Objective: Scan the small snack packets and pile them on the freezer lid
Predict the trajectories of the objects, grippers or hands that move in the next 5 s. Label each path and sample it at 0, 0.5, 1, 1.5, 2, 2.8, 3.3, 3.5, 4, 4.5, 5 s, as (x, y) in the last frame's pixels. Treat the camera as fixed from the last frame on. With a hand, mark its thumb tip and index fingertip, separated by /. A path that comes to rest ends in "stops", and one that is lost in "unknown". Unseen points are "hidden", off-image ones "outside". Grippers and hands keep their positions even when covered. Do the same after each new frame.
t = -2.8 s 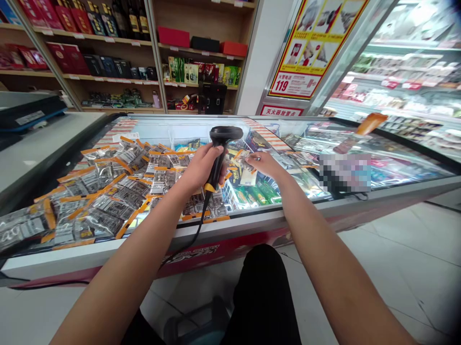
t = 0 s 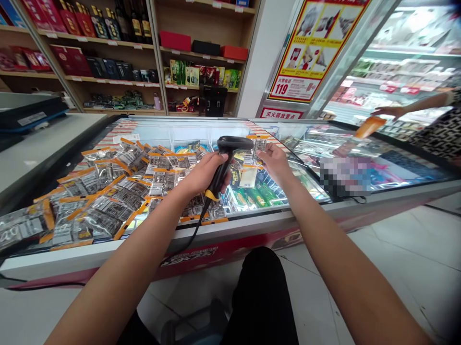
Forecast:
black and yellow barcode scanner: (225, 157) (225, 155) (207, 150) (194, 154) (182, 167) (189, 159) (256, 159) (225, 167) (177, 166) (164, 156) (223, 163)
heap of orange-edged snack packets: (124, 192) (124, 192) (124, 192) (124, 192) (124, 192) (124, 192) (124, 192) (147, 193) (127, 185) (116, 178) (132, 181)
orange-edged snack packet: (256, 149) (257, 151) (243, 166) (219, 174) hidden hidden hidden hidden hidden hidden hidden
left hand: (232, 153)/(232, 162) (230, 152)/(231, 160) (208, 147)/(209, 153) (197, 165)/(189, 159) (168, 191)/(100, 138) (142, 198)/(146, 183) (98, 213)/(61, 186) (139, 215)/(106, 177) (140, 209)/(110, 172) (129, 201)/(91, 165) (151, 213)/(137, 209)
right hand: (252, 150)/(266, 151) (249, 151)/(265, 153) (247, 159)/(247, 165) (220, 174)/(217, 170) (213, 196)/(238, 135) (183, 176)/(196, 162) (242, 170)/(244, 176) (218, 180)/(222, 180) (173, 181)/(173, 178) (162, 169)/(164, 168) (216, 170)/(218, 174)

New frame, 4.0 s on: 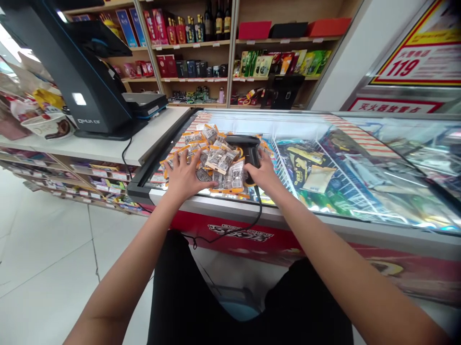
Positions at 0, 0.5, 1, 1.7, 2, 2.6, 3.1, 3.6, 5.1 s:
black and yellow barcode scanner: (249, 153) (243, 143) (311, 153) (334, 166) (325, 171) (348, 165) (428, 154) (422, 154) (377, 160)
heap of orange-edged snack packets: (212, 161) (205, 155) (215, 159) (203, 160) stops
orange-edged snack packet: hidden hidden hidden (274, 136) (274, 137) (276, 143) (296, 156) (375, 161) (375, 161)
orange-edged snack packet: hidden hidden hidden hidden hidden hidden hidden (260, 141) (302, 144)
left hand: (215, 182)/(200, 150) (208, 175)/(190, 143) (225, 186)/(214, 181) (267, 151)/(268, 138) (266, 152)/(268, 139) (269, 152)/(267, 135) (301, 168)/(294, 157) (282, 156)/(276, 146) (299, 145)/(298, 142)
right hand: (243, 166)/(242, 163) (239, 153)/(239, 153) (300, 159)/(297, 164) (325, 158)/(316, 164) (318, 164)/(306, 172) (353, 158)/(333, 164) (452, 146)/(432, 149) (432, 151)/(415, 150) (377, 150)/(358, 164)

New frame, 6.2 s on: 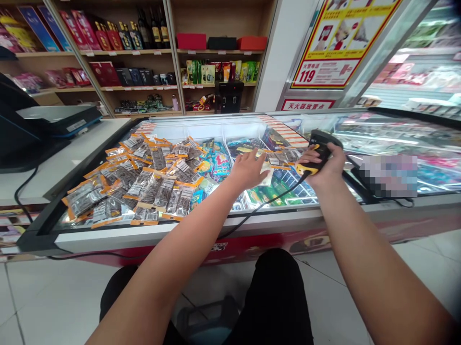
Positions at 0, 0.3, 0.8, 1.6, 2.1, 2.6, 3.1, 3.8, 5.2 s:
black and yellow barcode scanner: (321, 150) (317, 149) (308, 148) (295, 155) (312, 146) (310, 148) (299, 152) (286, 164) (299, 153)
orange-edged snack packet: hidden hidden (205, 159) (240, 146) (255, 158) hidden hidden hidden hidden
orange-edged snack packet: hidden hidden hidden hidden hidden (198, 150) (227, 144) (234, 145) (259, 156)
left hand: (263, 170)/(261, 154) (221, 160)/(206, 152) (223, 162)/(223, 158) (244, 163)/(235, 145) (267, 179)/(259, 164) (232, 157)/(221, 143) (225, 151)/(228, 140) (240, 147)/(230, 145) (254, 162)/(244, 147)
right hand: (326, 145)/(317, 145) (320, 143)/(311, 145) (306, 140)/(300, 146) (293, 144)/(287, 153) (313, 137)/(305, 143) (310, 140)/(306, 143) (300, 144)/(290, 151) (284, 154)/(277, 167) (295, 143)/(290, 151)

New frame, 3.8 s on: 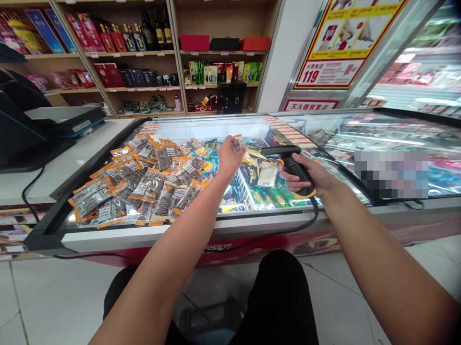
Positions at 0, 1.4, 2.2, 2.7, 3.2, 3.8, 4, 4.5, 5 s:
black and yellow barcode scanner: (292, 165) (305, 154) (298, 158) (292, 165) (294, 164) (296, 161) (296, 161) (294, 161) (291, 166)
orange-edged snack packet: (238, 146) (263, 157) (268, 156) hidden hidden hidden hidden hidden hidden
orange-edged snack packet: hidden hidden (207, 156) (234, 143) (240, 155) (259, 161) (259, 161) (259, 161) hidden
orange-edged snack packet: hidden hidden hidden hidden hidden hidden (191, 168) (231, 162) (234, 158)
left hand: (244, 148)/(235, 146) (258, 163)/(248, 148) (226, 159)/(226, 156) (235, 154)/(230, 151) (239, 155)/(232, 151) (230, 157)/(223, 150) (223, 164)/(213, 154) (229, 160)/(226, 153) (236, 164)/(228, 156)
right hand: (290, 156)/(282, 168) (302, 145)/(295, 152) (295, 149)/(287, 158) (289, 156)/(282, 167) (290, 154)/(283, 165) (291, 151)/(285, 162) (291, 151)/(285, 162) (290, 152)/(284, 162) (287, 158)/(286, 169)

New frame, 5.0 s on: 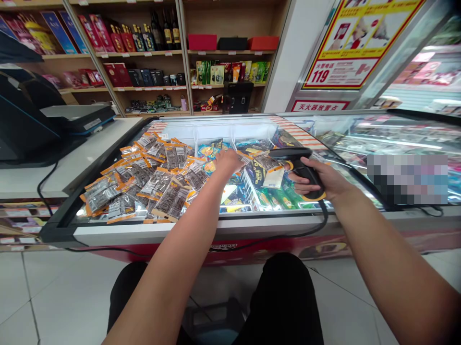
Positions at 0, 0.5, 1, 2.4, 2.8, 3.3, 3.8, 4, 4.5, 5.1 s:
black and yellow barcode scanner: (300, 167) (300, 168) (301, 165) (299, 167) (301, 166) (300, 169) (297, 169) (294, 150) (299, 128) (298, 130)
orange-edged snack packet: (243, 157) (245, 145) (260, 165) (260, 165) (260, 165) (260, 165) (260, 165) (260, 165) hidden hidden
orange-edged snack packet: hidden hidden (193, 174) (201, 162) (233, 144) (241, 149) (239, 149) (236, 154) (256, 163) (255, 155)
left hand: (243, 164)/(234, 156) (243, 147)/(242, 143) (246, 155)/(233, 145) (218, 165)/(217, 157) (231, 142)/(227, 141) (241, 143)/(235, 143) (239, 144)/(234, 143) (236, 150)/(229, 143) (265, 177)/(255, 159) (214, 178)/(217, 166)
right hand: (296, 159)/(294, 170) (297, 159)/(290, 171) (298, 157)/(291, 167) (295, 158)/(293, 169) (297, 159)/(291, 169) (296, 161)/(291, 173) (293, 161)/(289, 172) (291, 139)/(285, 149) (299, 119)/(293, 127) (296, 119)/(290, 128)

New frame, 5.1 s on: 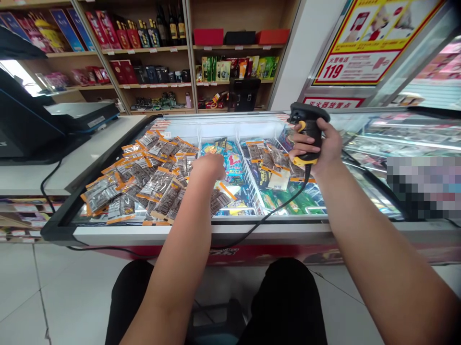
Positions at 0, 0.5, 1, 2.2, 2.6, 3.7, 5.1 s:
black and yellow barcode scanner: (309, 129) (275, 156) (275, 156) (284, 145) (281, 149) (276, 154) (276, 152)
orange-edged snack packet: (209, 174) (223, 147) (225, 147) (255, 156) (255, 156) (255, 156) hidden
orange-edged snack packet: (220, 198) (220, 198) (220, 198) (216, 200) (225, 142) (221, 149) (221, 149)
orange-edged snack packet: hidden hidden hidden hidden (184, 160) (185, 162) (244, 152)
left hand: (217, 179)/(220, 166) (219, 139)/(219, 132) (221, 141)/(217, 130) (220, 202)/(217, 191) (222, 140)/(219, 133) (191, 171)/(184, 158) (237, 147)/(237, 149)
right hand: (307, 118)/(300, 127) (270, 151)/(268, 161) (270, 149)/(267, 161) (278, 135)/(275, 146) (274, 141)/(270, 152) (268, 149)/(265, 160) (267, 144)/(267, 156)

